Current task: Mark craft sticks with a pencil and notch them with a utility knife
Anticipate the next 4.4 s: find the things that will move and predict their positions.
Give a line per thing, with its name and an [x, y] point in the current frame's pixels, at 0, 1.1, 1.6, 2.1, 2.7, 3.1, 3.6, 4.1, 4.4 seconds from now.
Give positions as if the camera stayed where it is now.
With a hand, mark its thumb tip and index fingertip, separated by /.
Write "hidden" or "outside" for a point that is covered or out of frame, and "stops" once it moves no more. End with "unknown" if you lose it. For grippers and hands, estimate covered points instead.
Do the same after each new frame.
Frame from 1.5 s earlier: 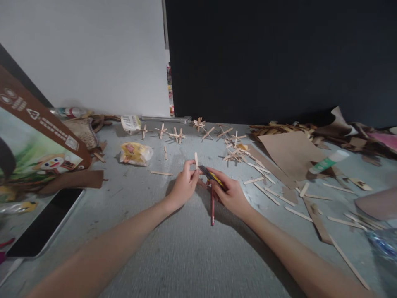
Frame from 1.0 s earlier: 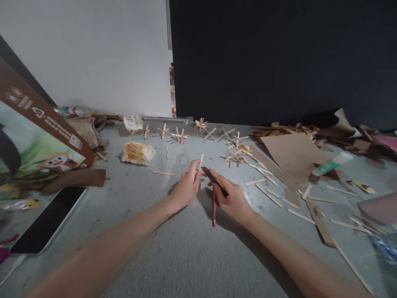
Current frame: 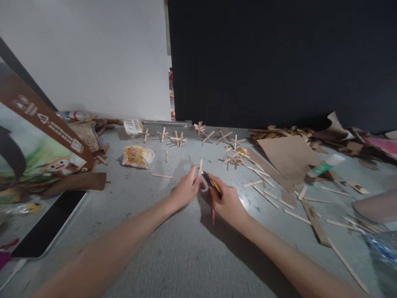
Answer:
yellow and black utility knife: [213, 183] [213, 180] [214, 184] [214, 186] [228, 174] [225, 177] [223, 178] stops
wooden craft stick: [200, 169] [201, 166] [203, 167] [201, 165] [204, 168] [212, 176] [210, 176] [208, 173] [207, 178]
left hand: [202, 177]/[204, 169] [202, 174]/[203, 167] [200, 177]/[203, 167] [203, 173]/[204, 166] [206, 176]/[202, 163] [210, 189]/[212, 177] [209, 188]/[212, 178] [208, 186]/[211, 174] [206, 186]/[210, 179]
right hand: [211, 188]/[205, 175] [211, 185]/[207, 173] [211, 188]/[207, 177] [214, 183]/[208, 174] [222, 177]/[222, 167] [213, 183]/[216, 180] [214, 181]/[215, 183] [213, 183]/[213, 186] [214, 181]/[216, 187]

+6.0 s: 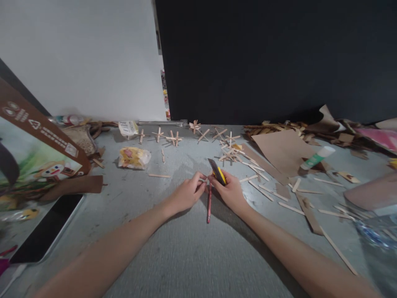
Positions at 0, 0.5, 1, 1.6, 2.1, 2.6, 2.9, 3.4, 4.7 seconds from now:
yellow and black utility knife: [219, 173] [220, 175] [217, 175] [216, 176] [216, 175] [209, 175] stops
wooden craft stick: [204, 179] [204, 178] [204, 177] [203, 178] [203, 178] [189, 162] [191, 163] stops
right hand: [209, 177]/[212, 181] [208, 180]/[211, 180] [208, 179]/[209, 180] [208, 178]/[209, 180] [209, 178]/[211, 181] [208, 179]/[206, 175] [208, 180]/[204, 174] [209, 181]/[203, 172] [208, 180]/[200, 173]

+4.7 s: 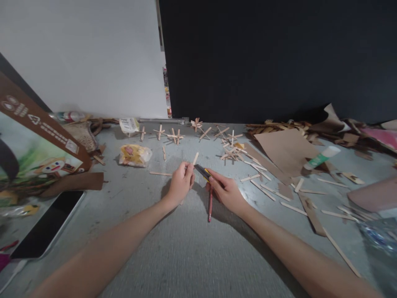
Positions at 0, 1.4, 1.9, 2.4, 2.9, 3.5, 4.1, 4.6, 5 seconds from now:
yellow and black utility knife: [208, 175] [209, 175] [209, 175] [208, 175] [216, 176] [217, 174] [217, 173] [214, 175] [213, 175]
wooden craft stick: [195, 161] [193, 163] [194, 163] [195, 164] [201, 172] [202, 176] [203, 175] [207, 172] [207, 170]
left hand: [194, 163]/[192, 172] [193, 165]/[194, 166] [197, 166]/[196, 166] [198, 166]/[196, 166] [206, 178]/[205, 174] [208, 182]/[208, 179] [204, 186]/[210, 177] [207, 186]/[210, 178] [207, 186]/[209, 170]
right hand: [209, 178]/[201, 171] [209, 178]/[202, 171] [209, 178]/[202, 171] [210, 176]/[203, 178] [209, 178]/[210, 181] stops

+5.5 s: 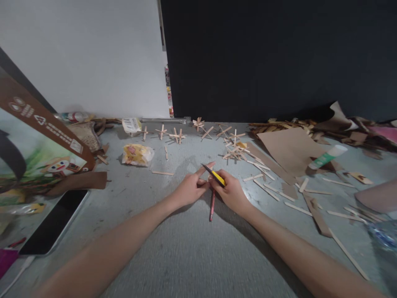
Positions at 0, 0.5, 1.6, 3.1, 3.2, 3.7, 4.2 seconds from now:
wooden craft stick: [208, 166] [207, 166] [203, 165] [192, 160] [193, 160] [196, 162] [197, 162]
left hand: [209, 186]/[211, 165] [209, 186]/[211, 165] [209, 185]/[206, 162] [199, 167]/[191, 166] [200, 167]/[192, 167] [202, 168]/[194, 169] [199, 170]/[198, 170]
right hand: [210, 178]/[212, 182] [210, 179]/[212, 182] [208, 181]/[210, 185] [211, 180]/[204, 172] stops

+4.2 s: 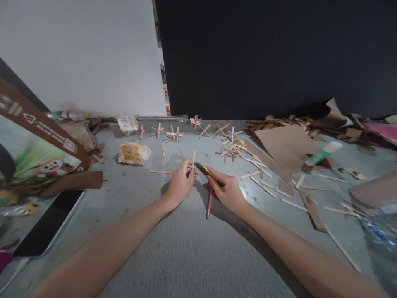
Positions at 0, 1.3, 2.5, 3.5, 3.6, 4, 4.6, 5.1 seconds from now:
left hand: [196, 168]/[195, 169] [196, 170]/[196, 161] [197, 166]/[196, 166] stops

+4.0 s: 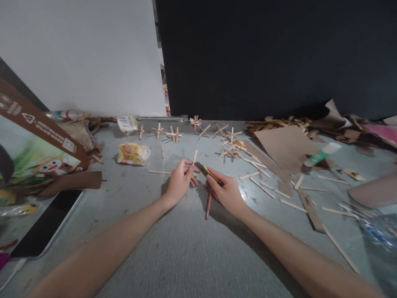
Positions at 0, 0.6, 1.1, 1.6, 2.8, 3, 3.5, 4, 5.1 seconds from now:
right hand: [207, 177]/[201, 170] [206, 177]/[201, 170] [206, 177]/[201, 172] [206, 177]/[200, 172] [206, 177]/[200, 172] [206, 177]/[200, 173] [206, 177]/[200, 177] stops

